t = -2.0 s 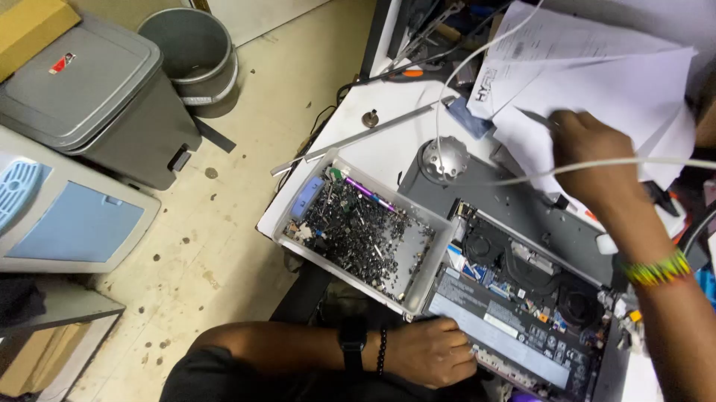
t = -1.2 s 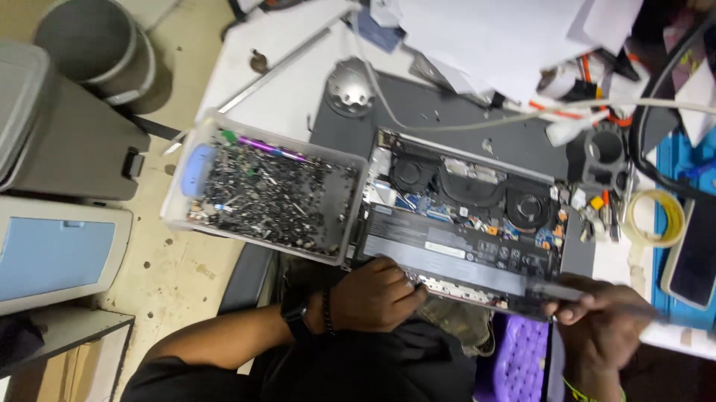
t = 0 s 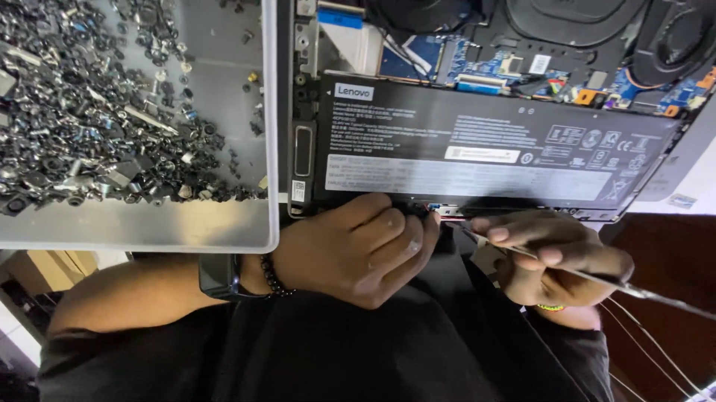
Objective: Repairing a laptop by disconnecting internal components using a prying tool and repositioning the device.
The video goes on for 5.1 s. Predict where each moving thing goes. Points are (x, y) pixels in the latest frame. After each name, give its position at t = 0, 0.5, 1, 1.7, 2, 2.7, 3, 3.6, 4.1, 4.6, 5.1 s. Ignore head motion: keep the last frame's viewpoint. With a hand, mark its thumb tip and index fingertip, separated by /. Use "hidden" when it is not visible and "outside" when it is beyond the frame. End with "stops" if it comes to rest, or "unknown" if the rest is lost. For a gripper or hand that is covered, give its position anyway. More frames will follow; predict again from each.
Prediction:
flat metal prying tool: (587, 276) (568, 279) (563, 283) (575, 278) (574, 279) (618, 277) (549, 257) outside outside outside outside
left hand: (425, 254)/(437, 218) (423, 253)/(434, 222) (433, 255)/(431, 224) (421, 255)/(436, 229) (426, 252)/(444, 224) (440, 257)/(465, 232) (461, 270)/(483, 246) (517, 280)/(513, 251) (510, 276)/(524, 242) (525, 261)/(526, 238) (485, 275)/(507, 238)
right hand: (547, 285)/(545, 255) (514, 267)/(554, 261) (510, 280)/(552, 270) (535, 282)/(559, 267) (547, 282)/(552, 265) (543, 256)/(562, 251) (560, 283)/(541, 257) outside outside outside outside

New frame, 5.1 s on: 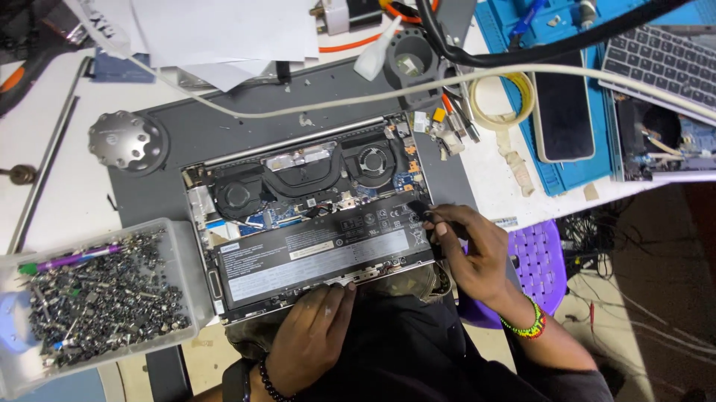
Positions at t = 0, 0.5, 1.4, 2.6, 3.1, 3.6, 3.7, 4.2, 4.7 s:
long dark metal tweezers: hidden hidden hidden hidden hidden hidden (562, 218) (362, 249) (362, 273)
left hand: (348, 317)/(352, 288) (365, 305)/(371, 282) (382, 288)/(370, 283) (335, 342)/(350, 313) (333, 349)/(347, 317) (339, 359)/(347, 324) (330, 351)/(334, 320) (278, 312)/(286, 290) (274, 303)/(284, 284)
right hand: (439, 224)/(434, 215) (440, 224)/(434, 210) (442, 227)/(437, 216) outside outside (594, 205)/(596, 211) (576, 212)/(579, 222) (340, 277)/(356, 247) (341, 300)/(352, 267)

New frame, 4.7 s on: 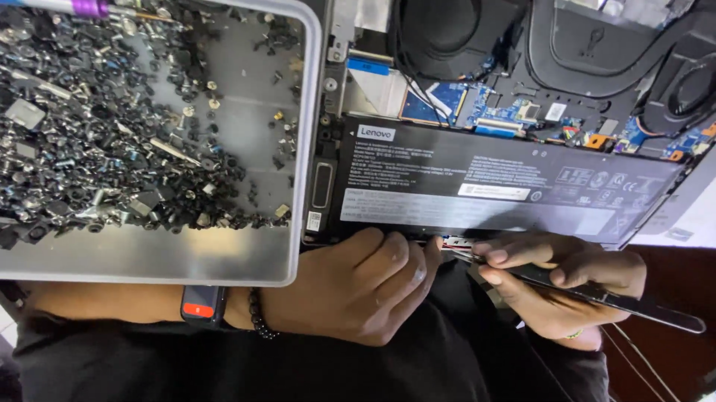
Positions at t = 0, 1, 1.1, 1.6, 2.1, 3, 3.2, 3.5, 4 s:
long dark metal tweezers: (576, 289) (569, 283) (578, 281) (580, 257) (570, 259) (558, 278) (562, 284) (561, 298) (557, 300)
left hand: (429, 282)/(437, 242) (418, 293)/(427, 256) (417, 291)/(414, 269) (421, 290)/(439, 263) (422, 289)/(439, 258) (422, 284)/(438, 261) (424, 287)/(439, 262) stops
right hand: (485, 280)/(566, 273) (486, 283)/(563, 270) (492, 294)/(576, 270) (481, 250)/(540, 256) (480, 246)/(535, 254) (470, 263)/(537, 272) (467, 265)/(528, 274) (464, 271)/(523, 292) (464, 263)/(521, 302)

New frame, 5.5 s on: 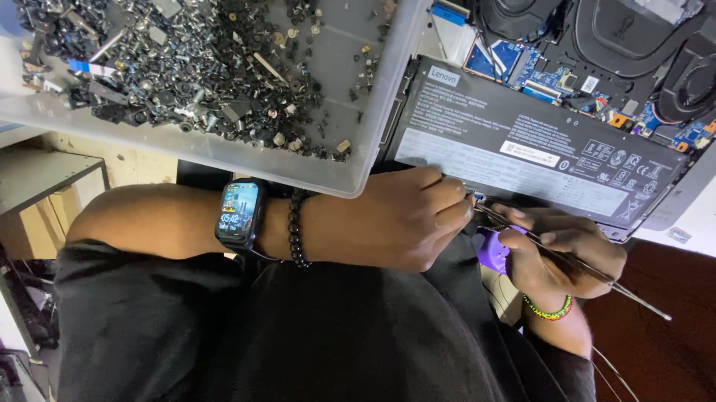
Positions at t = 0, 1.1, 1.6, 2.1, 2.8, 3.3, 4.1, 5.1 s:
long dark metal tweezers: (568, 258) (576, 257) (580, 254) (587, 249) (598, 242) (587, 252) (590, 238) (616, 209)
left hand: (461, 219)/(426, 227) (466, 217)/(435, 224) (472, 215)/(442, 215) (472, 222)/(447, 215) (481, 213)/(450, 214) (478, 216)/(448, 217) (455, 224)/(474, 200) (458, 229)/(480, 205)
right hand: (500, 239)/(550, 249) (496, 233)/(549, 245) (505, 222)/(562, 237) (496, 214)/(548, 238) (513, 218)/(566, 229) (499, 221)/(548, 238) (497, 214)/(553, 226) (515, 195)/(570, 206)

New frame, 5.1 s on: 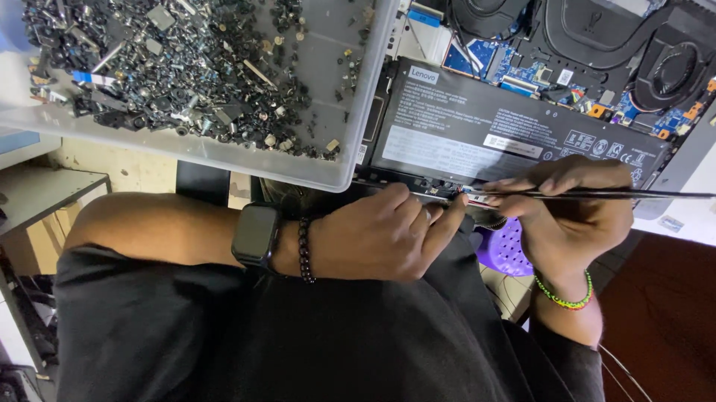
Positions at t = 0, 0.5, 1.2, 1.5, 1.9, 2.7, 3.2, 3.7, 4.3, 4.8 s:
long dark metal tweezers: (591, 194) (578, 198) (574, 206) (573, 204) (573, 205) (579, 202) (590, 233) (579, 237) (578, 239) (575, 246)
left hand: (441, 220)/(462, 197) (432, 220)/(463, 198) (424, 219)/(464, 202) (428, 219)/(462, 202) (432, 218)/(461, 197) (439, 228)/(461, 201) (435, 217)/(455, 190) (422, 219)/(466, 195) (421, 218)/(467, 195) (436, 223)/(468, 193)
right hand: (496, 187)/(548, 194) (480, 191)/(530, 203) (479, 196)/(527, 204) (481, 193)/(533, 195) (483, 188)/(530, 195) (489, 197)/(542, 193) (519, 214)/(572, 222) (503, 221)/(549, 225) (500, 225)/(541, 228) (495, 225)/(537, 236)

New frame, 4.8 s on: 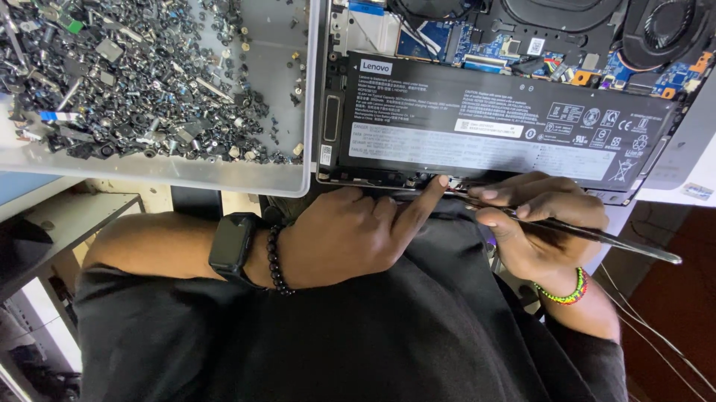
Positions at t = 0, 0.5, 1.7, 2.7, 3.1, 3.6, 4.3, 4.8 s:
long dark metal tweezers: (566, 227) (563, 223) (607, 211) (662, 213) (652, 214) (632, 221) (634, 230) (610, 230)
left hand: (416, 215)/(443, 182) (405, 216)/(444, 190) (384, 219)/(451, 192) (470, 222)/(528, 192) (457, 214)/(508, 199) (462, 216)/(504, 194) (445, 200)/(515, 193) (451, 201)/(514, 192)
right hand: (479, 212)/(525, 220) (474, 207)/(521, 215) (542, 213)/(590, 205) (595, 217)/(653, 220) (588, 211)/(640, 209) (573, 207)/(629, 221) (570, 206)/(617, 223) (592, 257)/(584, 252)

